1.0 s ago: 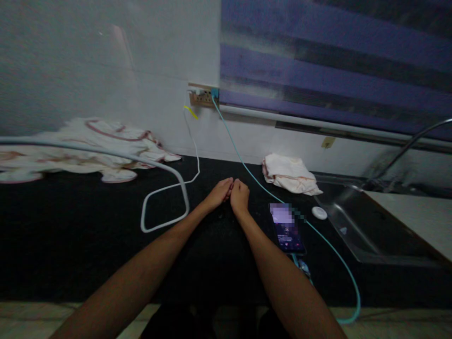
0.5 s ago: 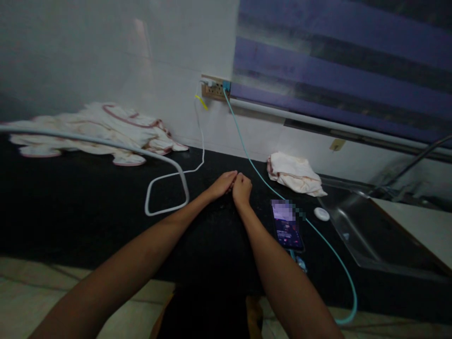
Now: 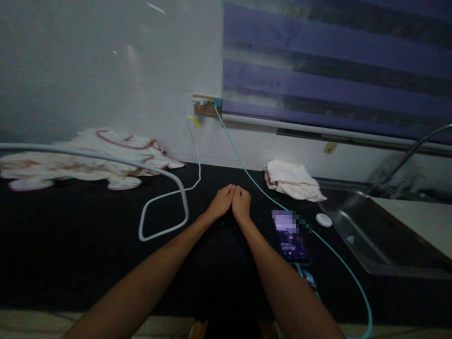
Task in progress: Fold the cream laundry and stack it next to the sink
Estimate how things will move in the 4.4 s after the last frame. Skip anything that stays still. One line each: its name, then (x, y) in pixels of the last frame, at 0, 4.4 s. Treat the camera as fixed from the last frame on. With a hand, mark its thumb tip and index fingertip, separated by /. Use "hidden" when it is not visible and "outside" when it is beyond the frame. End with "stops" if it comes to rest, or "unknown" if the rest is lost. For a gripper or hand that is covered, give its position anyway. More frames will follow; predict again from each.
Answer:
cream long-sleeved shirt with pink trim: (117, 148) (231, 252)
left hand: (236, 187)/(237, 195) (237, 222)/(234, 227)
right hand: (238, 187)/(229, 194) (221, 194)/(222, 195)

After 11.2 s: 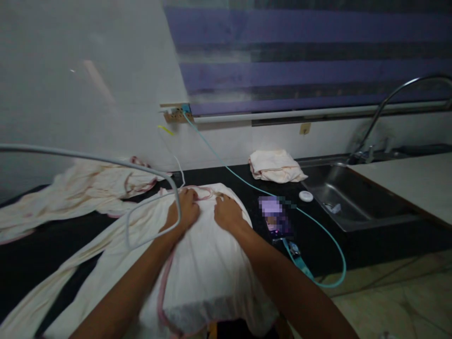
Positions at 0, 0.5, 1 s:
cream long-sleeved shirt with pink trim: (185, 256) (192, 251) (194, 257)
left hand: (198, 203)/(201, 201) (210, 196)/(210, 193) (220, 202)/(223, 191)
right hand: (216, 207)/(215, 199) (218, 200)/(218, 188) (225, 197)/(221, 195)

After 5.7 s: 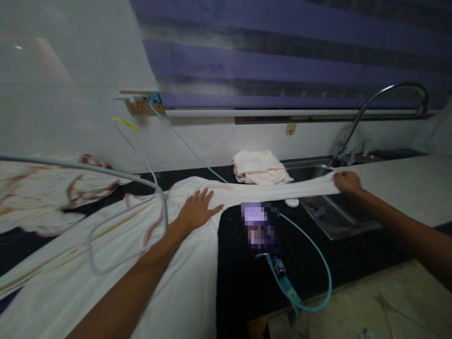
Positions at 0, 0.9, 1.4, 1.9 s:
cream long-sleeved shirt with pink trim: (155, 256) (162, 260) (147, 271) (147, 276)
left hand: (222, 207)/(212, 193) (226, 210)/(214, 193) (213, 203)/(217, 193) (157, 217)/(158, 206)
right hand: (338, 176)/(337, 178) (227, 169)/(224, 176) unknown

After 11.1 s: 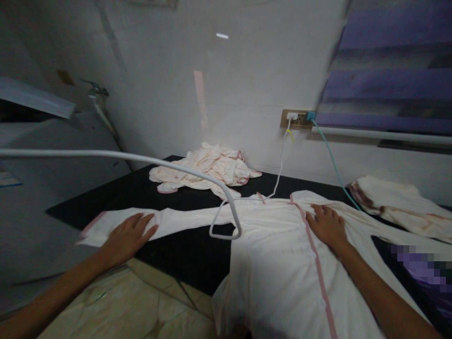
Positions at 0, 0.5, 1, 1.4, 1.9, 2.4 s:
cream long-sleeved shirt with pink trim: (300, 259) (302, 261) (292, 264) (306, 270) (343, 293) (331, 297)
right hand: (309, 214)/(314, 207) (307, 213)/(313, 205) (307, 209)/(315, 201) (312, 240)/(309, 224) (426, 305)/(406, 264) outside

